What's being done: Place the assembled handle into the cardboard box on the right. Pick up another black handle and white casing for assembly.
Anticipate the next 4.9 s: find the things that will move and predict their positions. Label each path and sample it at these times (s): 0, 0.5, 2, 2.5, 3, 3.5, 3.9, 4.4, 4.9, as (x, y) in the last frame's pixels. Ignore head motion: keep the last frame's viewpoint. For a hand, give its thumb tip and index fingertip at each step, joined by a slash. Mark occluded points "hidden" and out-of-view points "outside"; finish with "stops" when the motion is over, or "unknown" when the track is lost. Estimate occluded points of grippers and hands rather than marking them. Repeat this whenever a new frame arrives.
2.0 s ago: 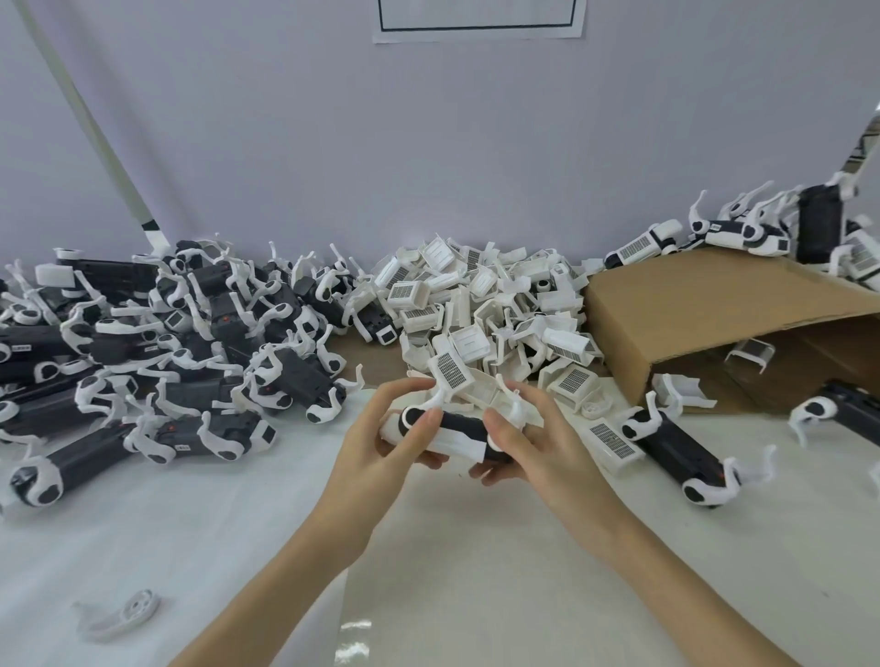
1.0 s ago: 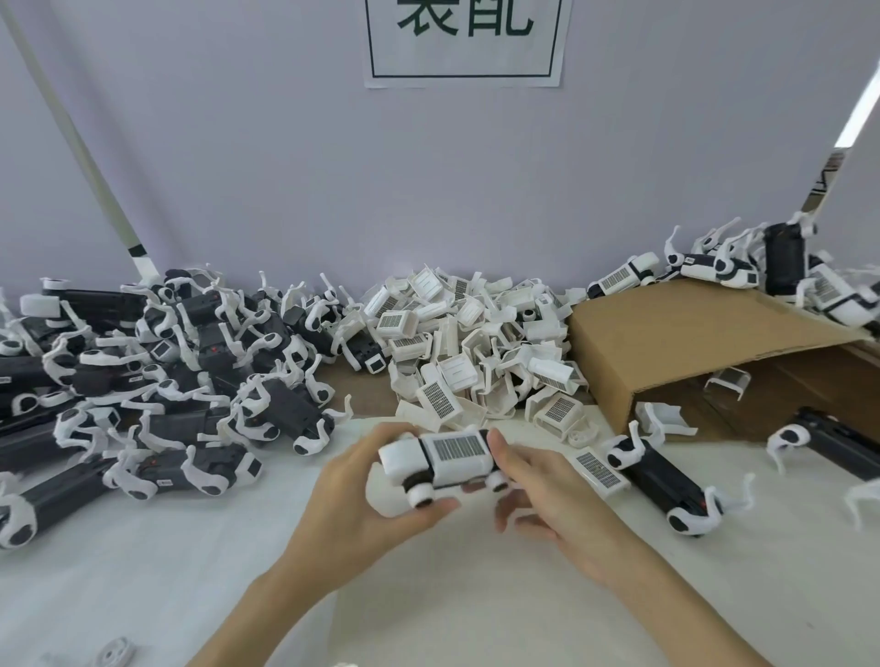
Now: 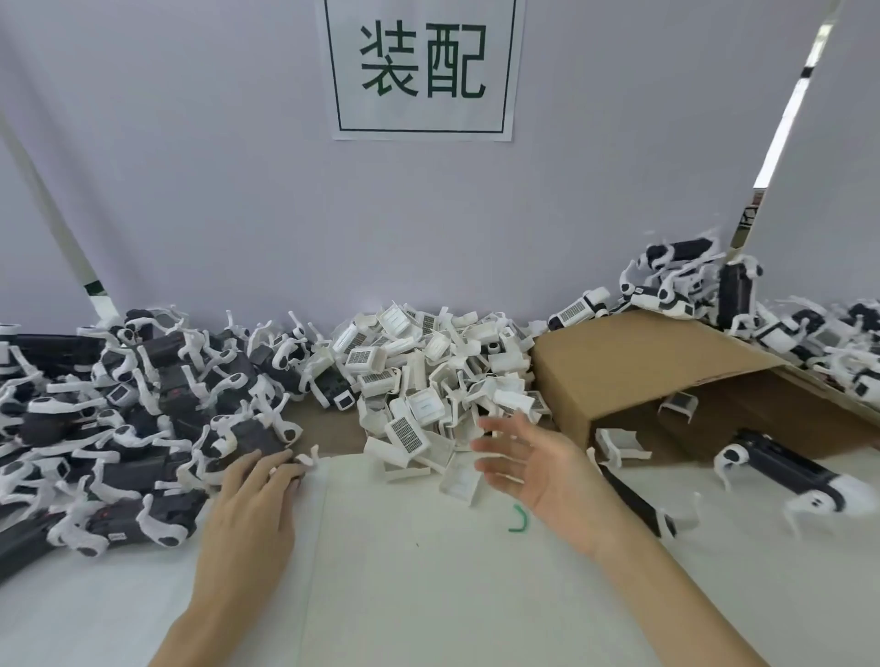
black handle with white legs: (257, 444) (404, 454) (428, 485) (447, 490) (428, 490) (417, 479) (440, 480) (420, 497) (413, 465)
left hand: (281, 495)/(294, 479) (368, 475)/(394, 459) (402, 508)/(406, 472) (382, 507)/(406, 475) (389, 477)/(396, 472) (402, 502)/(397, 465) (395, 492)/(419, 469) (346, 450)/(397, 450) (386, 488)/(379, 445)
right hand: (511, 412)/(474, 425) (477, 445)/(444, 463) (456, 471)/(460, 441) (481, 445)/(460, 494) (447, 475)/(458, 439) (473, 442)/(442, 439) (430, 511)/(424, 487) (424, 525)/(430, 480) (436, 503)/(446, 438)

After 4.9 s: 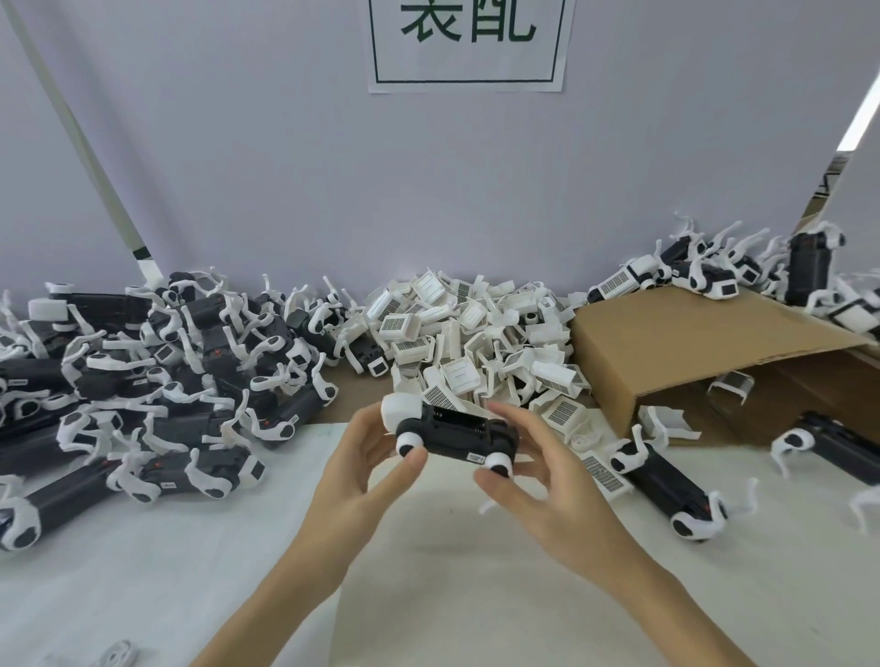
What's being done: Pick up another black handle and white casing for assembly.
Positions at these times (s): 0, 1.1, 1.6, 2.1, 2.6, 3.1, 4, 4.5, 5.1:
black handle with white legs: (454, 433) (439, 458) (454, 460) (398, 458) (408, 460) (440, 484) (445, 494) (448, 486) (448, 470)
white casing with grille: hidden hidden hidden (495, 456) (499, 456) (462, 450) (453, 471) (459, 474) (458, 463)
left hand: (424, 454)/(416, 412) (424, 436)/(421, 444) (402, 435)/(437, 433) (399, 436)/(382, 439) (409, 446)/(391, 441) (389, 433)/(417, 456) (411, 447)/(430, 462) (460, 497)/(453, 441) (450, 476)/(446, 448)
right hand: (474, 473)/(485, 408) (474, 460)/(465, 439) (498, 465)/(477, 442) (521, 476)/(490, 429) (495, 472)/(504, 450) (483, 465)/(487, 421) (436, 516)/(439, 438) (452, 513)/(449, 455) (491, 452)/(447, 454)

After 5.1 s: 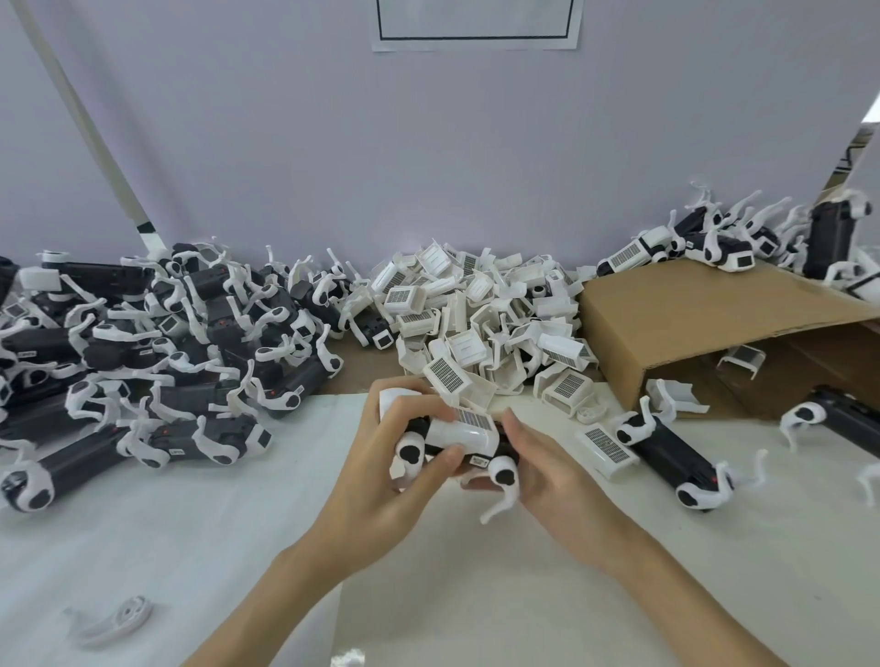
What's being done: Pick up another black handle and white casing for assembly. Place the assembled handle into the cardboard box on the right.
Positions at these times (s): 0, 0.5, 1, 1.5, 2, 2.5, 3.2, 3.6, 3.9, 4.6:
black handle with white legs: (454, 437) (452, 428) (460, 444) (459, 437) (462, 444) (450, 437) (781, 199) stops
black handle with white legs: (305, 375) (305, 375) (305, 375) (305, 375) (305, 375) (305, 375) (305, 375) (302, 368) (332, 372) (459, 420)
left hand: (456, 443)/(452, 416) (443, 429)/(428, 397) (459, 453)/(438, 399) (468, 442)/(433, 426) (442, 403)/(438, 415) (409, 405)/(434, 401) (380, 423)/(381, 403) (341, 379)/(336, 348) (342, 392)/(342, 348) (448, 434)/(399, 363)
right hand: (497, 420)/(453, 422) (473, 453)/(479, 414) (484, 428)/(471, 425) (470, 466)/(462, 411) (465, 465)/(456, 416) (473, 445)/(477, 451) (593, 336)/(554, 342) (518, 404)/(491, 415) (515, 414)/(488, 418) (501, 401)/(483, 408)

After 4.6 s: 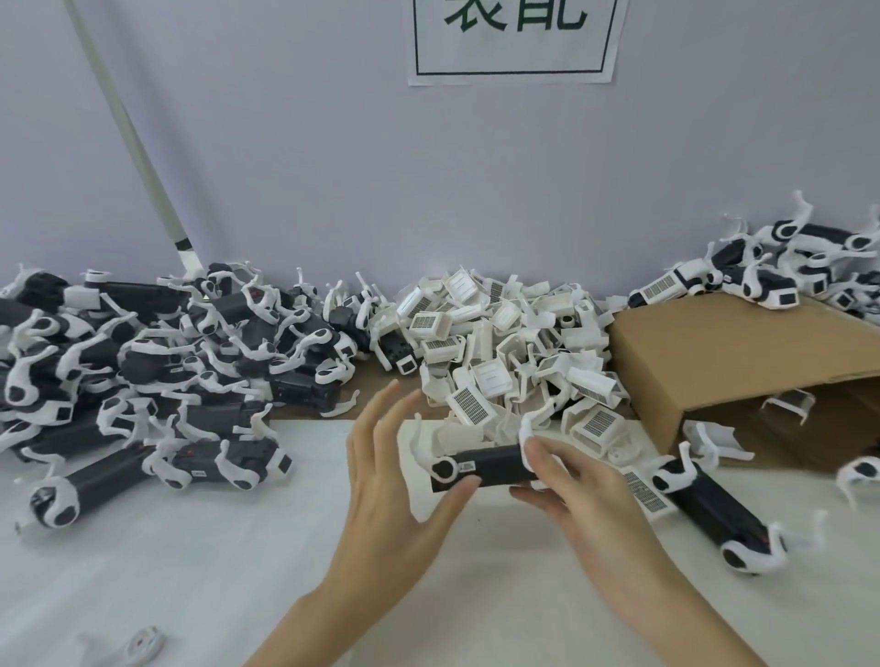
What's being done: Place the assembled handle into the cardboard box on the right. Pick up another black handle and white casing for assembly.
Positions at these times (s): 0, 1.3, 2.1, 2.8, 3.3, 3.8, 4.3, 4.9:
black handle with white legs: (488, 465) (504, 461) (498, 466) (501, 473) (491, 471) (482, 484) (471, 481) (461, 475)
left hand: (473, 473)/(425, 396) (479, 525)/(477, 447) (440, 452)/(478, 466) (424, 442)/(483, 448) (462, 493)/(464, 428) (454, 516)/(450, 430) (452, 468)/(443, 444) (420, 449)/(417, 408)
right hand: (530, 441)/(510, 446) (534, 441)/(525, 428) (488, 488)/(506, 445) (495, 490)/(489, 440) (498, 505)/(502, 427) (485, 532)/(502, 434) (505, 468)/(493, 480) (466, 528)/(483, 444)

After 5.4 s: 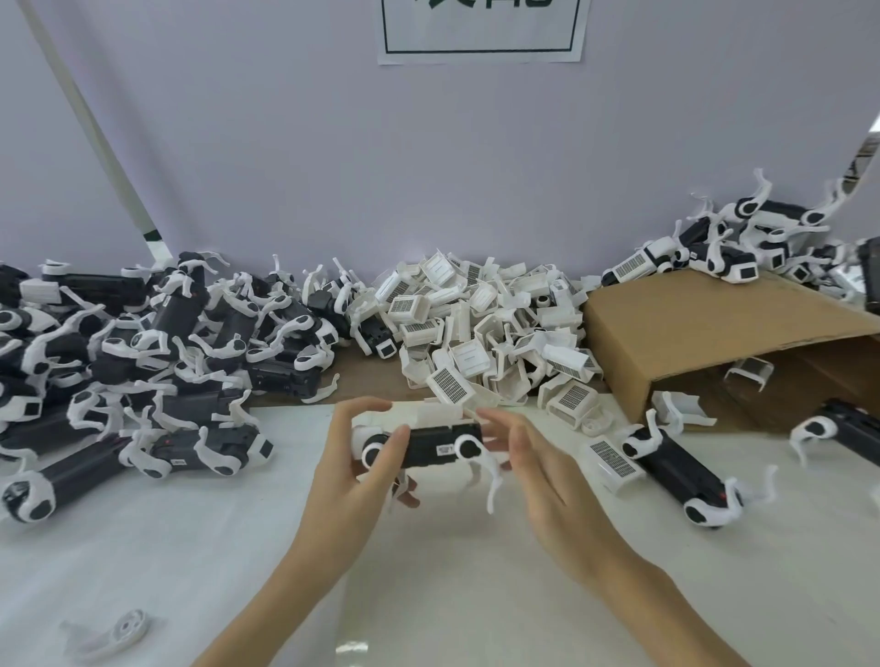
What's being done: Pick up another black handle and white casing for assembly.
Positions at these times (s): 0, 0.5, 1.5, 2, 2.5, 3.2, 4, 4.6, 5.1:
black handle with white legs: (424, 444) (443, 466) (434, 460) (440, 466) (442, 472) (444, 469) (437, 463) (439, 466) (447, 466)
white casing with grille: (448, 386) (448, 386) (506, 382) (470, 429) (444, 452) (446, 456) (444, 470) (447, 470) (458, 468)
left hand: (400, 432)/(391, 410) (430, 446)/(411, 436) (415, 445)/(404, 441) (423, 447)/(410, 441) (399, 442)/(419, 425) (445, 474)/(439, 441) (444, 483)/(428, 444) (442, 476)/(425, 446) (447, 476)/(428, 438)
right hand: (506, 430)/(470, 414) (571, 449)/(540, 411) (507, 400)/(503, 362) (487, 421)/(463, 418) (435, 496)/(422, 433) (446, 487)/(459, 440) (448, 481)/(453, 438) (442, 497)/(446, 449) (448, 501)/(447, 436)

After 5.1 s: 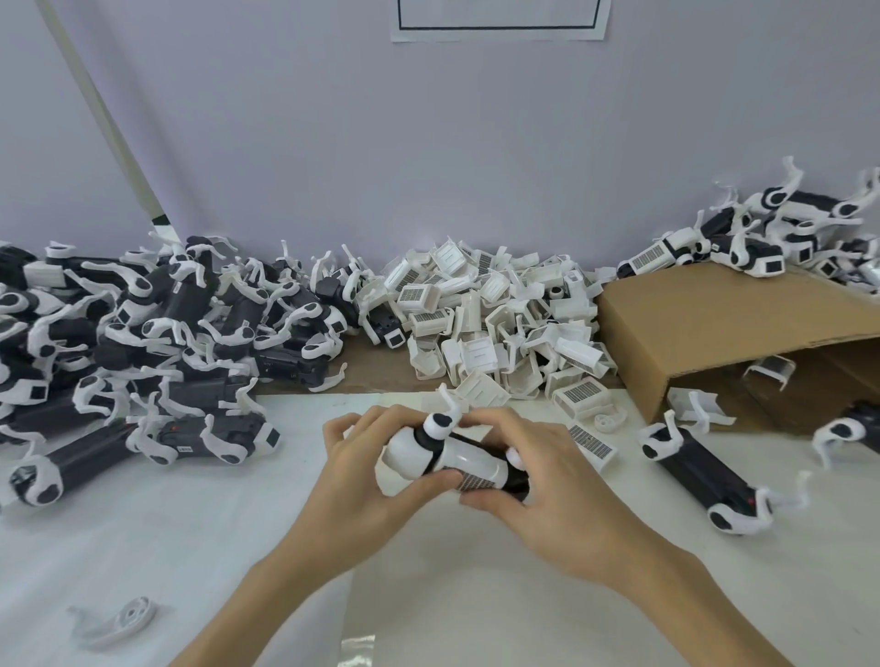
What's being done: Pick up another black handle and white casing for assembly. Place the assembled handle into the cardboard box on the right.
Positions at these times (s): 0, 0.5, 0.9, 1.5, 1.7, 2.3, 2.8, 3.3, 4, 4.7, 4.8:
black handle with white legs: (458, 461) (458, 449) (470, 443) (457, 445) (449, 433) (462, 454) (866, 132) hidden hidden hidden hidden
black handle with white legs: (335, 294) (335, 294) (335, 294) (335, 294) (335, 294) (335, 294) (335, 294) (335, 294) (370, 291) (491, 446) (485, 449)
white casing with grille: (470, 465) (471, 442) (486, 434) (463, 436) (454, 423) (461, 440) hidden hidden hidden hidden hidden
left hand: (458, 472)/(439, 432) (464, 465)/(433, 419) (460, 460)/(442, 398) (420, 418)/(430, 413) (411, 413)/(409, 387) (418, 444)/(406, 384) (385, 411)/(411, 414) (407, 361)/(402, 323) (397, 307)/(391, 295) (461, 451)/(430, 408) (453, 447)/(421, 396)
right hand: (458, 497)/(458, 430) (489, 446)/(461, 419) (479, 465)/(465, 416) (467, 466)/(467, 408) (474, 460)/(472, 414) (494, 438)/(488, 453) (764, 278)/(622, 301) (594, 371)/(541, 381) (572, 389)/(531, 399) (523, 418)/(498, 438) (517, 423)/(502, 441)

